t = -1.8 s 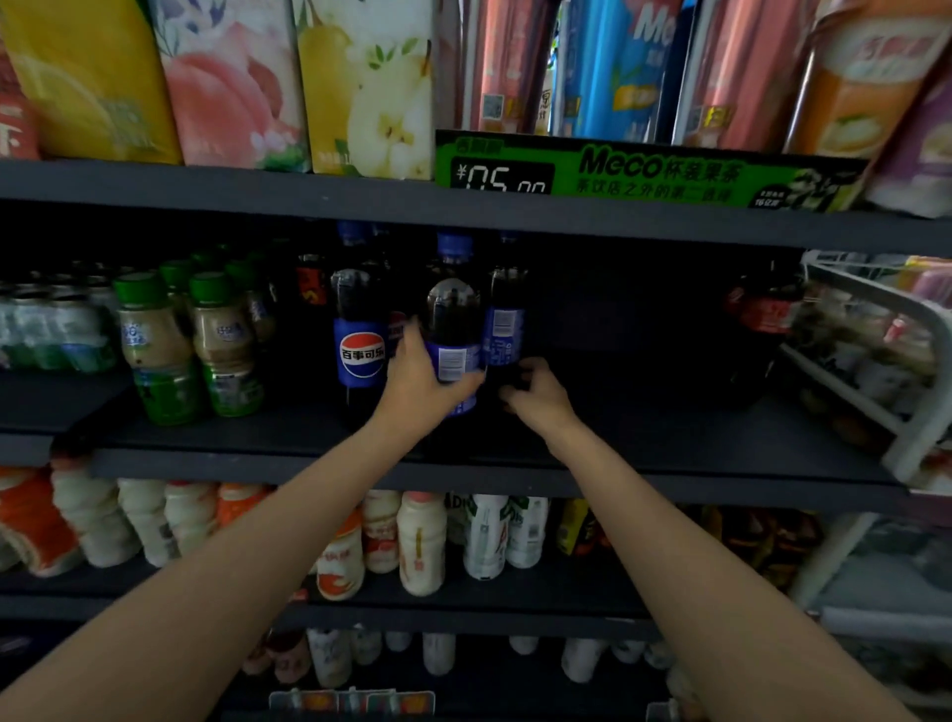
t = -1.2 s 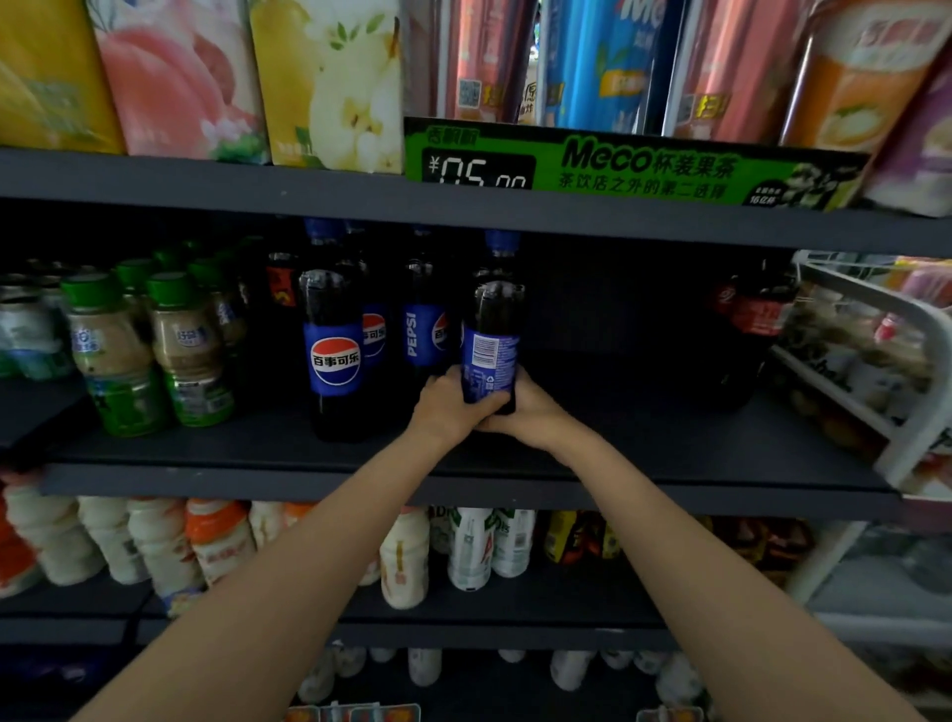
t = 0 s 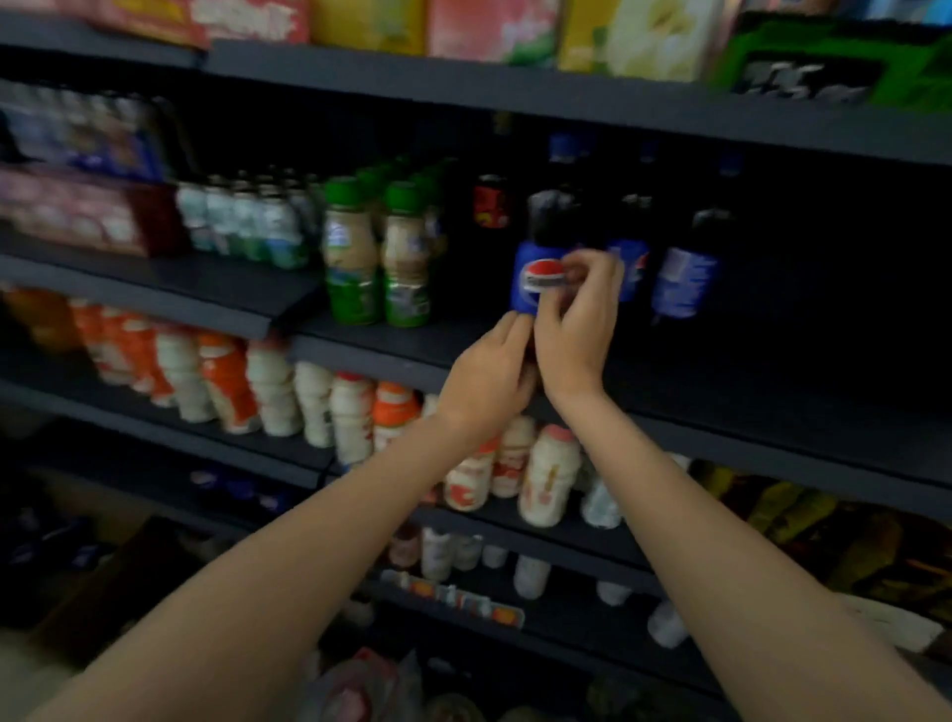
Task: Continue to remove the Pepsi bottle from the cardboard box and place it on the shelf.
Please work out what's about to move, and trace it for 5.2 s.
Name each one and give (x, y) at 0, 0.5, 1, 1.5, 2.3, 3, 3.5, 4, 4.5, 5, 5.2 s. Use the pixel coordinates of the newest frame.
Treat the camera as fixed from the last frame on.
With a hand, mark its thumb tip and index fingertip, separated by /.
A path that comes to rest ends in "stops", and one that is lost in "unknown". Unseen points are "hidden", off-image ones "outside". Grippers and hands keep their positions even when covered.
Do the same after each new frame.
Pepsi bottle with blue cap: hidden hidden outside outside outside (333, 339) (698, 296) (693, 282) (707, 276) (648, 295) (648, 295)
left hand: (534, 356)/(530, 342) outside outside outside outside/(15, 437) (371, 295)/(376, 296) (664, 299)/(664, 280) (659, 310)/(661, 297) (625, 299)/(625, 277) (185, 325)/(183, 319) outside
right hand: (560, 290)/(565, 267) outside outside outside outside (336, 321)/(387, 326) (618, 332)/(717, 319) (648, 319)/(694, 297) (680, 274)/(726, 266) (243, 344)/(236, 335) outside

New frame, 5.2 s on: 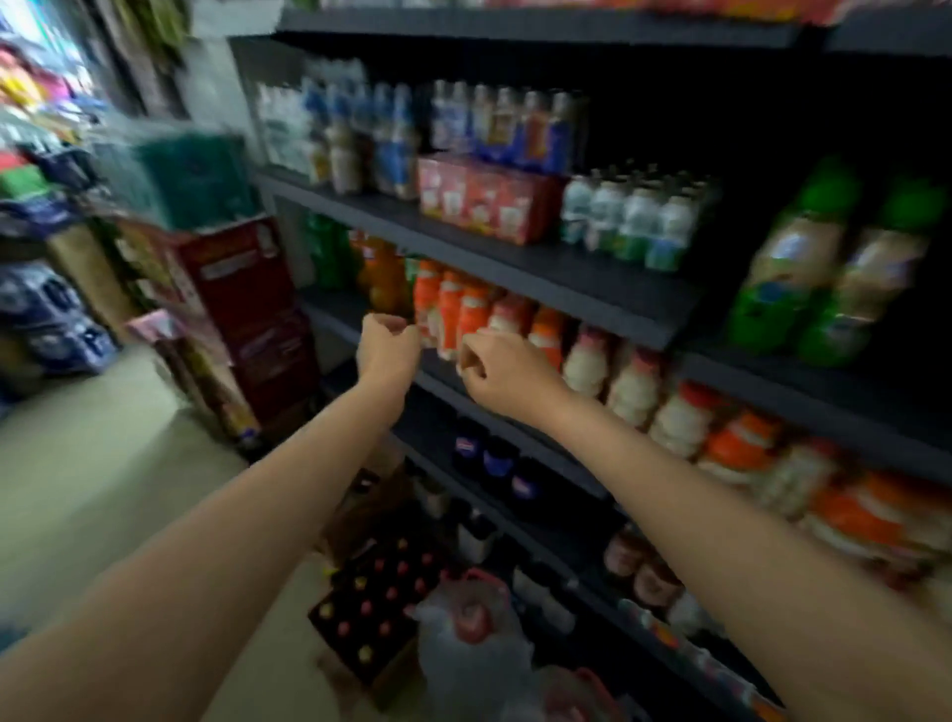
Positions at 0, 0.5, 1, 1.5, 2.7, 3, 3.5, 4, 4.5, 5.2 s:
Pepsi bottle with blue cap: hidden (271, 464) (271, 464) (264, 456) (297, 425) (316, 360) (518, 337) outside outside outside
Pepsi bottle with blue cap: (319, 453) (319, 453) (319, 453) (314, 451) (335, 447) (359, 394) (655, 440) outside outside outside
left hand: (409, 324)/(410, 321) (222, 356)/(216, 351) (223, 386)/(234, 381) (252, 437)/(258, 425) (305, 400)/(309, 395) (325, 322)/(333, 319) (549, 256)/(539, 241) outside outside outside
right hand: (469, 363)/(469, 372) (288, 367)/(295, 368) (297, 389)/(308, 388) (293, 437)/(297, 429) (299, 407)/(306, 396) (320, 341)/(342, 339) (615, 300)/(635, 282) unknown

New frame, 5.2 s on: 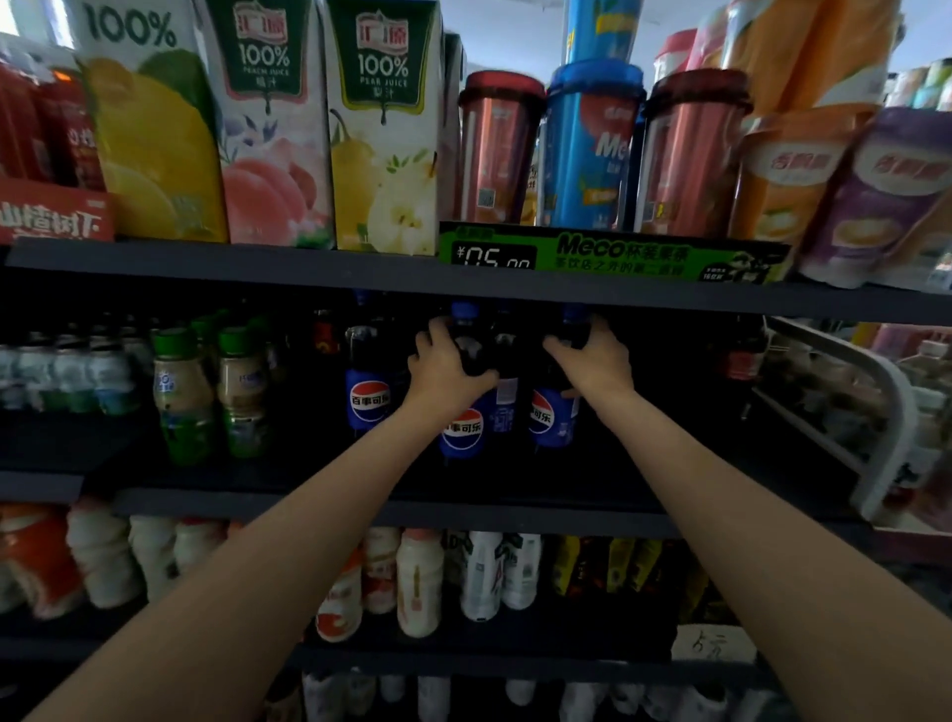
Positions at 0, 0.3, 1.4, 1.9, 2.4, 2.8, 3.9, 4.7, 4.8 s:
Pepsi bottle with blue cap: (464, 399) (448, 399) (434, 379) stops
Pepsi bottle with blue cap: (558, 392) (552, 395) (554, 389) (548, 384) (549, 368) (545, 363) hidden hidden hidden
left hand: (496, 373)/(443, 326) (474, 369)/(430, 319) (439, 416)/(404, 373) (476, 439)/(472, 412) (489, 462)/(501, 434) (483, 464)/(492, 437) outside outside outside
right hand: (544, 334)/(571, 320) (542, 333)/(565, 319) (526, 423)/(566, 390) (530, 412)/(561, 392) (534, 396)/(557, 372) (536, 393)/(556, 369) outside outside outside

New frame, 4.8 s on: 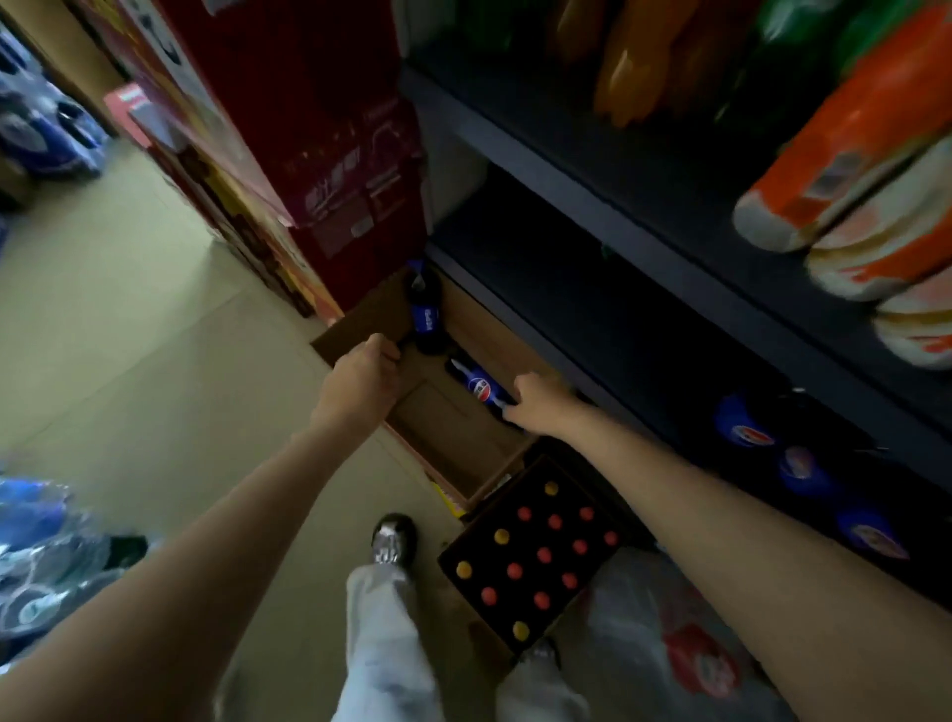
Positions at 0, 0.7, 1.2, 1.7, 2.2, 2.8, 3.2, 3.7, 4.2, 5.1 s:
Pepsi bottle with blue cap: (483, 389) (453, 394) (455, 394) (385, 328) (386, 314) (857, 650) hidden hidden hidden hidden
Pepsi bottle with blue cap: (425, 310) (425, 310) (425, 310) (421, 305) (432, 336) outside hidden hidden hidden hidden
left hand: (387, 371)/(394, 352) (431, 371)/(438, 357) (434, 407)/(449, 369) (398, 344)/(389, 321) (400, 328)/(390, 306) outside/(897, 601) unknown
right hand: (503, 408)/(510, 407) (459, 409)/(471, 377) (433, 387)/(453, 380) (416, 290)/(407, 255) (424, 323)/(431, 308) unknown

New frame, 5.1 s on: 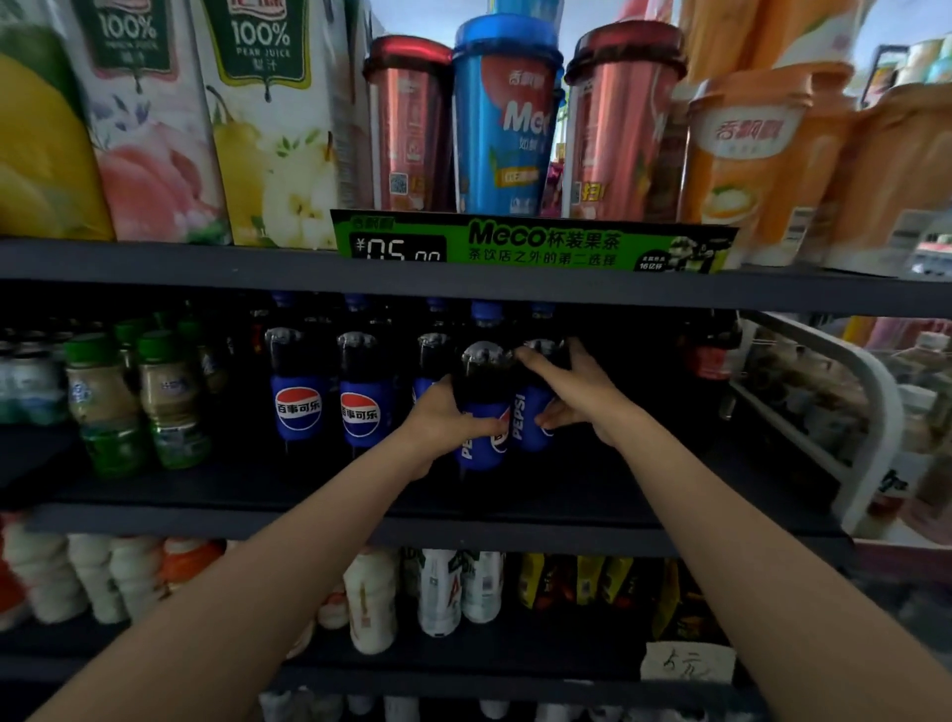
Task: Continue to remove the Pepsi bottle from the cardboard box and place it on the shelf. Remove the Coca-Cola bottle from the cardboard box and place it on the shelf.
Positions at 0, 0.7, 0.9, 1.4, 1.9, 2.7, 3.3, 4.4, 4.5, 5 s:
Pepsi bottle with blue cap: (483, 409) (491, 397) (502, 392) (503, 390) (495, 393) (492, 377) stops
Pepsi bottle with blue cap: (538, 395) (534, 375) (536, 378) (532, 378) (521, 378) hidden hidden hidden hidden hidden
left hand: (505, 424)/(483, 378) (506, 457)/(475, 416) (509, 443)/(473, 410) (506, 434)/(472, 438) (503, 435)/(461, 437) (475, 454)/(450, 452) outside outside outside outside
right hand: (513, 351)/(545, 339) (513, 417)/(535, 395) (526, 422)/(529, 398) (539, 441)/(541, 398) (524, 440)/(524, 399) (525, 426)/(526, 419) outside outside outside outside

